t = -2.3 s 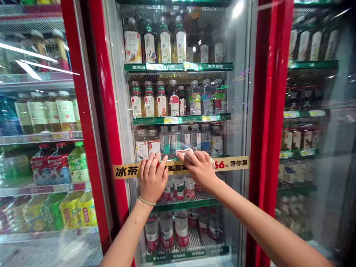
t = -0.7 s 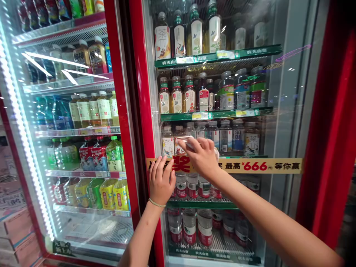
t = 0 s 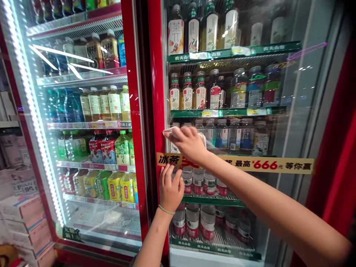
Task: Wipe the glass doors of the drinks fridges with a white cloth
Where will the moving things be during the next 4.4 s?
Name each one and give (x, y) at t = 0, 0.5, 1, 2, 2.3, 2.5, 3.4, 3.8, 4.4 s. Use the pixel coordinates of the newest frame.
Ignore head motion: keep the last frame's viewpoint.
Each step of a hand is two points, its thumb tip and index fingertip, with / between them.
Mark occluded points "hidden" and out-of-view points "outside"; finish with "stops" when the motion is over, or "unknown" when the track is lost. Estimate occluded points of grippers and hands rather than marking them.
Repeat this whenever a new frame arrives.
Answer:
white cloth: (177, 133) (191, 135) (204, 136) (209, 155) (230, 161) (256, 158) (292, 177) (304, 180) (313, 186)
left hand: (178, 178)/(182, 169) (179, 178)/(183, 168) (188, 169)/(193, 158) (187, 179)/(191, 168) (201, 180)/(205, 168) (212, 181)/(218, 169) (258, 187)/(269, 174) (263, 189)/(275, 176) (284, 201)/(296, 187)
right hand: (178, 139)/(165, 131) (180, 143)/(167, 132) (202, 143)/(192, 130) (206, 160)/(195, 151) (225, 171)/(215, 161) (242, 170)/(245, 155) (278, 190)/(287, 177) (312, 193)/(307, 173) (323, 203)/(310, 181)

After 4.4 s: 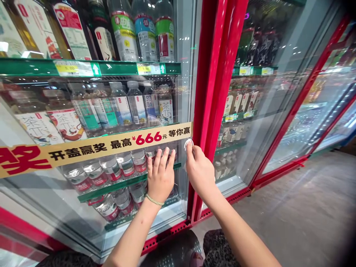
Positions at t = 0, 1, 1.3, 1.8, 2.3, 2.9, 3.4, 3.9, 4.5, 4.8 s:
white cloth: (189, 146) (188, 146) (189, 141) (174, 146) (173, 149) (158, 155) (157, 151) (153, 154) (151, 156) (148, 156)
left hand: (170, 166)/(175, 152) (168, 172)/(175, 158) (167, 171)/(174, 158) (152, 171)/(149, 157) (132, 170)/(120, 157) (134, 171)/(122, 158) (134, 171)/(122, 158) (134, 172)/(121, 157) (133, 173)/(123, 157) (132, 174)/(123, 158)
right hand: (192, 159)/(187, 143) (190, 156)/(188, 139) (190, 154)/(188, 137) (183, 159)/(177, 139) (179, 158)/(172, 138) (167, 161)/(158, 143) (161, 161)/(153, 143) (158, 165)/(151, 146) (154, 166)/(146, 149) (151, 167)/(142, 152)

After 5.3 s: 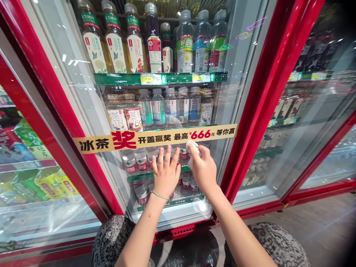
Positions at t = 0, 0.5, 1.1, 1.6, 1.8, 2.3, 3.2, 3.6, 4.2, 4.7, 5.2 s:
white cloth: (192, 148) (182, 151) (178, 151) (178, 152) (173, 152) (168, 152) (182, 151) (178, 153) (164, 152) (155, 153) (145, 155)
left hand: (178, 165)/(178, 149) (162, 159)/(166, 151) (157, 160)/(164, 153) (155, 160)/(160, 152) (155, 161)/(160, 153) (155, 161)/(159, 153) (154, 161)/(158, 153) (154, 161)/(159, 153) (152, 161)/(156, 152) (136, 163)/(138, 154) (131, 163)/(135, 154)
right hand: (195, 159)/(189, 145) (190, 160)/(183, 148) (185, 160)/(178, 148) (183, 160)/(176, 148) (181, 160)/(173, 149) (177, 160)/(168, 149) (182, 159)/(176, 147) (184, 161)/(177, 148) (170, 161)/(162, 149) (165, 161)/(155, 149) (158, 162)/(147, 151)

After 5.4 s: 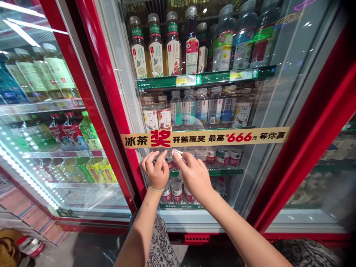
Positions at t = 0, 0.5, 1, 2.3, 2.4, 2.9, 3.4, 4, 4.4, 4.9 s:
white cloth: (176, 154) (170, 154) (166, 154) (155, 153) (156, 152) (154, 150) (149, 149) (140, 159) (144, 161) (142, 160)
left hand: (162, 160)/(166, 152) (157, 160)/(161, 152) (151, 161)/(155, 152) (140, 157)/(144, 150) (138, 158)/(142, 150) (138, 165)/(139, 153) (136, 164)/(138, 153) (132, 165)/(133, 154) (133, 166)/(133, 156) (134, 166)/(135, 156)
right hand: (188, 162)/(177, 150) (181, 160)/(171, 149) (177, 161)/(166, 150) (166, 161)/(154, 151) (166, 161)/(155, 150) (160, 161)/(150, 150) (155, 160)/(145, 150) (148, 164)/(139, 154) (151, 167)/(141, 158) (152, 167)/(143, 159)

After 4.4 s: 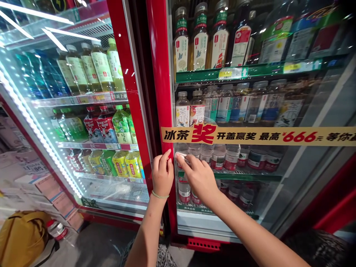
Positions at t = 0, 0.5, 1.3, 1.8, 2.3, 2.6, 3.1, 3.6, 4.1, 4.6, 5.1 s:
white cloth: (180, 156) (179, 155) (198, 152) (212, 151) (243, 154) (233, 154) (211, 157) (210, 152) (212, 156) (203, 161) (206, 153)
left hand: (169, 160)/(170, 150) (171, 160)/(172, 151) (175, 159)/(177, 148) (198, 167)/(200, 153) (216, 172)/(217, 158) (214, 175)/(213, 160) (201, 183)/(203, 170) (186, 158)/(186, 149) (192, 122)/(193, 105) unknown
right hand: (188, 163)/(178, 152) (189, 164)/(179, 153) (204, 161)/(193, 149) (223, 165)/(212, 150) (246, 169)/(233, 151) (239, 169)/(226, 151) (221, 167)/(209, 153) (219, 166)/(207, 152) (218, 166)/(206, 152) (214, 173)/(204, 158) (210, 165)/(203, 157)

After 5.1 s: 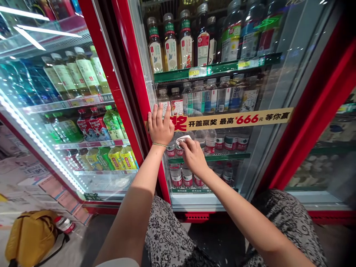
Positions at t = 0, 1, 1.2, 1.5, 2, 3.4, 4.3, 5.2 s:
white cloth: (183, 140) (187, 140) (195, 136) (204, 137) (209, 136) (227, 132) (236, 136) (244, 137)
right hand: (186, 149)/(181, 143) (187, 141)/(186, 141) (190, 140)/(189, 140) (193, 140)/(192, 139) (198, 139)/(197, 139) (218, 136)/(216, 135) (229, 137)/(226, 135) (239, 137)/(237, 136)

